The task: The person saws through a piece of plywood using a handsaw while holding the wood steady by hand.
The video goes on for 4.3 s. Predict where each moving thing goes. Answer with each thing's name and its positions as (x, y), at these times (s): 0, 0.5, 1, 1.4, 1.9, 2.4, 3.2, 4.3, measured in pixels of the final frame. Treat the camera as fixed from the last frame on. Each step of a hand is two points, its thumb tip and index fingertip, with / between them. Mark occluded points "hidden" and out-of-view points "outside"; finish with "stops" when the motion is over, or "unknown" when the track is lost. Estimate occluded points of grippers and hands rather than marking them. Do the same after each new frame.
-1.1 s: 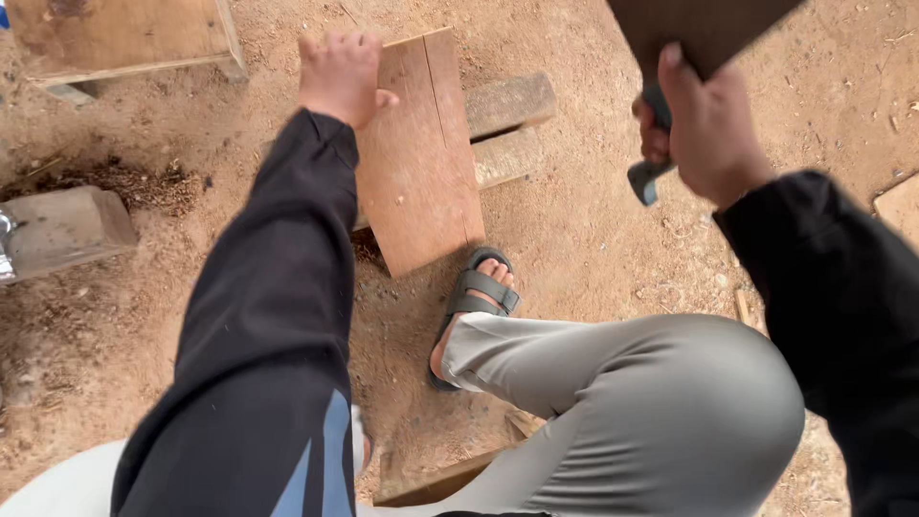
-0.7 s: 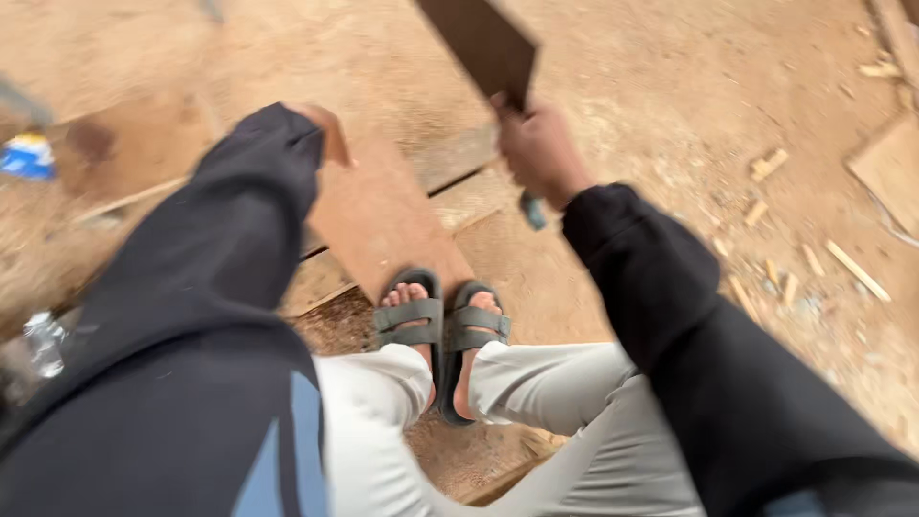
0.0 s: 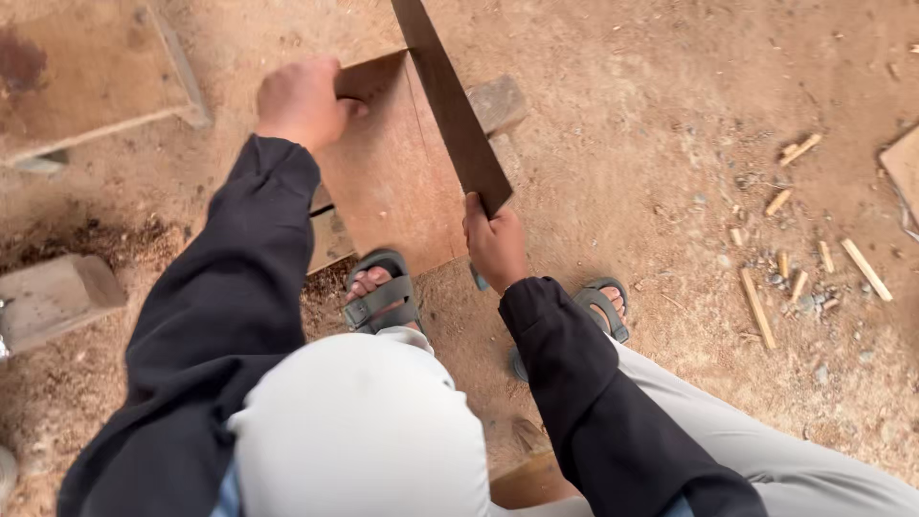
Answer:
handsaw with dark blade: (452, 112) (426, 137) (427, 139) (442, 139) (438, 131) (433, 131) (429, 126) (423, 155)
reddish-brown plywood board: (398, 165) (380, 160) (379, 162) (380, 150) (374, 159) (372, 159) (375, 158) (376, 152)
left hand: (355, 101)/(330, 75) (354, 81)/(319, 97) (372, 84)/(339, 83) (362, 78)/(341, 81) (360, 80)/(335, 82) stops
right hand: (469, 194)/(467, 227) (432, 183)/(438, 191) (435, 192)/(437, 199) (454, 226)/(456, 248) (445, 200)/(445, 223) (444, 197)/(447, 223) (445, 198)/(447, 225) (442, 238)/(442, 240)

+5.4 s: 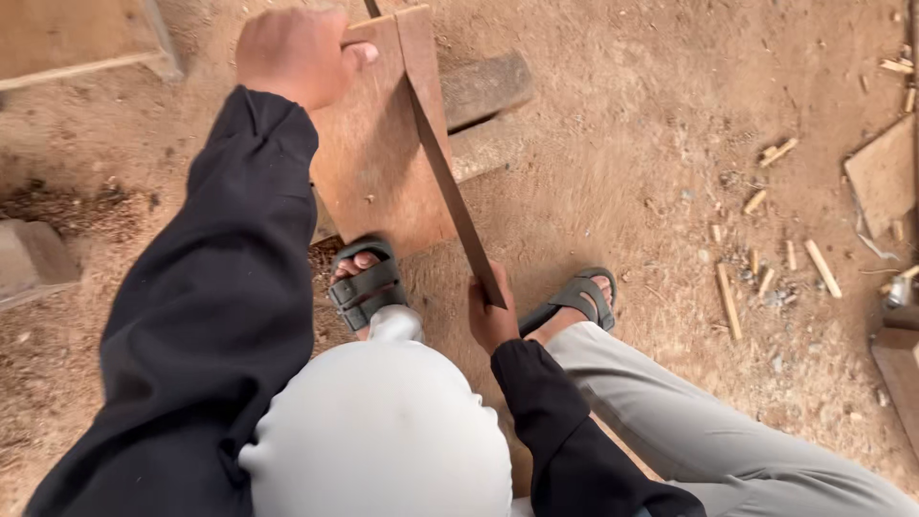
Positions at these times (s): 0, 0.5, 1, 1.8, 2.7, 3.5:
handsaw with dark blade: (438, 165) (428, 162) (432, 155) (436, 161) (433, 141) (420, 134)
right hand: (470, 285)/(472, 274) (457, 259)/(459, 267) (456, 263)/(457, 263) (459, 260)/(460, 263) (452, 237)/(454, 243) (448, 253)/(456, 248)

